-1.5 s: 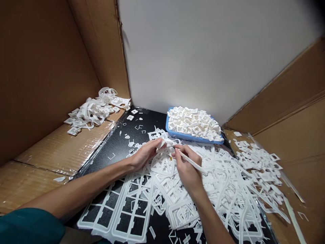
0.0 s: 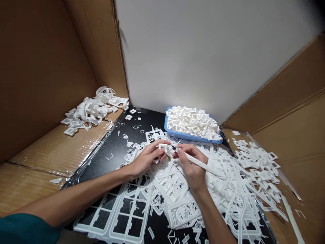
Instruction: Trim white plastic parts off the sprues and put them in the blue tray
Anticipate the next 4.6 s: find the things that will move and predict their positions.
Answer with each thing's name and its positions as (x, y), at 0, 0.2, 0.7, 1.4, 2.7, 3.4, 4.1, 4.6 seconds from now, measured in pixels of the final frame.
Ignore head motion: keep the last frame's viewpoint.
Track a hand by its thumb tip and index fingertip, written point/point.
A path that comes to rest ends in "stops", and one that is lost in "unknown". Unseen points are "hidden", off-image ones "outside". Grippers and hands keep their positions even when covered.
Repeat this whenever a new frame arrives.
white craft knife: (199, 163) (194, 164) (195, 157) (201, 155) (192, 158) (190, 163) (192, 165) (192, 165)
small white square plastic part: (166, 148) (164, 147) (166, 146) (173, 145) (163, 145) (166, 146) (164, 148) (163, 148)
small white square plastic part: hidden (158, 160) (162, 157) (160, 151) (156, 148) (157, 148) (155, 147) (154, 147)
left hand: (167, 148)/(172, 145) (168, 150)/(171, 144) (164, 167)/(173, 140) (159, 141)/(169, 144) (171, 151)/(166, 145) (169, 150)/(167, 144) (167, 147)/(167, 146) (166, 146)/(166, 148)
right hand: (180, 149)/(179, 155) (173, 151)/(173, 157) (176, 147)/(178, 155) (184, 145)/(187, 153) (174, 149)/(174, 156) (173, 150)/(172, 156) stops

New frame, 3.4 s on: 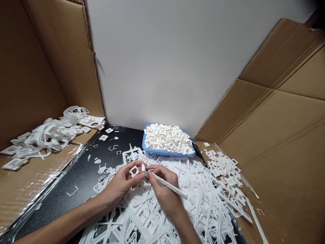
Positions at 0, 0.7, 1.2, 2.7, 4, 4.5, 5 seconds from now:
white craft knife: (167, 184) (168, 187) (168, 187) (173, 183) (172, 185) (170, 187) (165, 192)
small white square plastic part: (144, 168) (142, 170) (141, 170) (145, 172) (148, 174) stops
left hand: (146, 173)/(146, 165) (144, 169)/(146, 168) (143, 168)/(144, 169) (148, 172)/(150, 173) (152, 177)/(151, 175) stops
right hand: (149, 172)/(149, 179) (149, 174)/(147, 180) (149, 174)/(149, 182) (152, 175)/(153, 180) (153, 176)/(153, 185) (154, 176)/(154, 186) (151, 178)/(147, 183)

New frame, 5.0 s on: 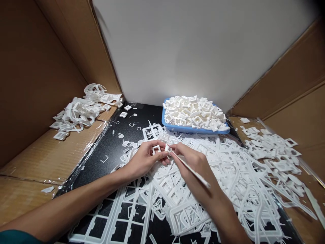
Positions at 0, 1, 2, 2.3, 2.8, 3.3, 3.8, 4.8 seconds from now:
white craft knife: (189, 169) (183, 178) (198, 167) (178, 169) (174, 167) (190, 165) (181, 175) (187, 161)
small white square plastic part: (168, 149) (166, 144) (167, 146) (169, 153) (167, 156) (167, 151) (167, 152) (168, 148)
small white square plastic part: (156, 150) (155, 146) hidden hidden hidden hidden (158, 157) (156, 151)
left hand: (173, 152)/(171, 151) (170, 148)/(167, 144) (166, 145)/(173, 150) (168, 151)/(176, 158) (170, 153)/(165, 168) (167, 149)/(175, 150) (172, 157)/(178, 146) (168, 149)/(169, 144)
right hand: (172, 153)/(168, 157) (171, 153)/(164, 148) (186, 144)/(181, 143) (172, 150)/(170, 147) (181, 145)/(178, 148) (180, 148)/(176, 148) (172, 154)/(170, 160) (186, 145)/(183, 148)

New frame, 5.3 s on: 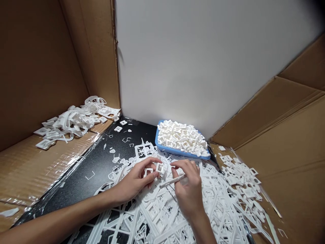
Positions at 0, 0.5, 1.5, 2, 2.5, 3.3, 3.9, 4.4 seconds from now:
white craft knife: (173, 180) (186, 202) (192, 181) (197, 183) (191, 187) (184, 193) (180, 196) (170, 201)
small white square plastic part: (160, 167) (158, 168) (148, 169) (151, 167) (158, 174) (158, 169) stops
left hand: (161, 172)/(162, 163) (160, 173)/(157, 167) (156, 173)/(153, 166) (160, 172)/(158, 164) (164, 181)/(162, 180) (157, 168)/(166, 165) (158, 169)/(166, 170) (158, 165)/(159, 174)
right hand: (177, 170)/(170, 167) (183, 172)/(175, 159) (169, 171)/(172, 176) (175, 171)/(178, 173) (168, 177)/(171, 184) (165, 175)/(164, 182) (164, 177)/(161, 184) (162, 175)/(156, 177)

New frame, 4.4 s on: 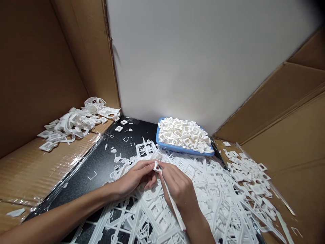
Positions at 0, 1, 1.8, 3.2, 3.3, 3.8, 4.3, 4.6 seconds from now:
white craft knife: (172, 200) (198, 190) (178, 201) (183, 196) (180, 200) (191, 192) (200, 184) (196, 186)
small white square plastic part: (157, 167) (156, 168) (159, 168) (157, 175) (157, 175) (159, 177) (153, 166) (155, 164)
left hand: (158, 163)/(161, 172) (157, 162)/(166, 167) (159, 164)/(162, 166) (161, 169)/(158, 175) (161, 170)/(158, 175) (162, 172)/(158, 177) (159, 167)/(162, 162) (160, 169)/(164, 158)
right hand: (163, 173)/(157, 175) (177, 167)/(176, 169) (166, 175)/(156, 168) (163, 178)/(158, 176) (163, 179)/(155, 173) (175, 168)/(171, 166) (175, 166)/(177, 171) (169, 172)/(171, 175)

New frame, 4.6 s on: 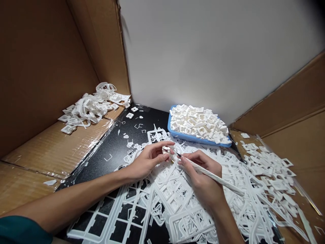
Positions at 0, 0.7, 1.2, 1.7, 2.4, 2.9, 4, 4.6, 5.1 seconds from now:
white craft knife: (211, 175) (194, 192) (194, 194) (198, 180) (206, 178) (204, 177) (202, 176) (198, 178) (196, 179)
small white square plastic part: (167, 150) (165, 155) (166, 158) (167, 155) (166, 155) (171, 152) (170, 157) stops
left hand: (173, 155)/(176, 145) (173, 159)/(169, 152) (171, 161)/(169, 153) (174, 161)/(169, 150) (175, 161)/(169, 152) (173, 155)/(176, 147) (176, 165)/(172, 156) stops
right hand: (182, 159)/(184, 162) (175, 165)/(167, 163) (176, 167)/(168, 167) (182, 159)/(178, 157) (176, 163)/(179, 168) (178, 160)/(179, 165) (178, 162)/(176, 163) (178, 163)/(174, 163) (177, 162)/(172, 162)

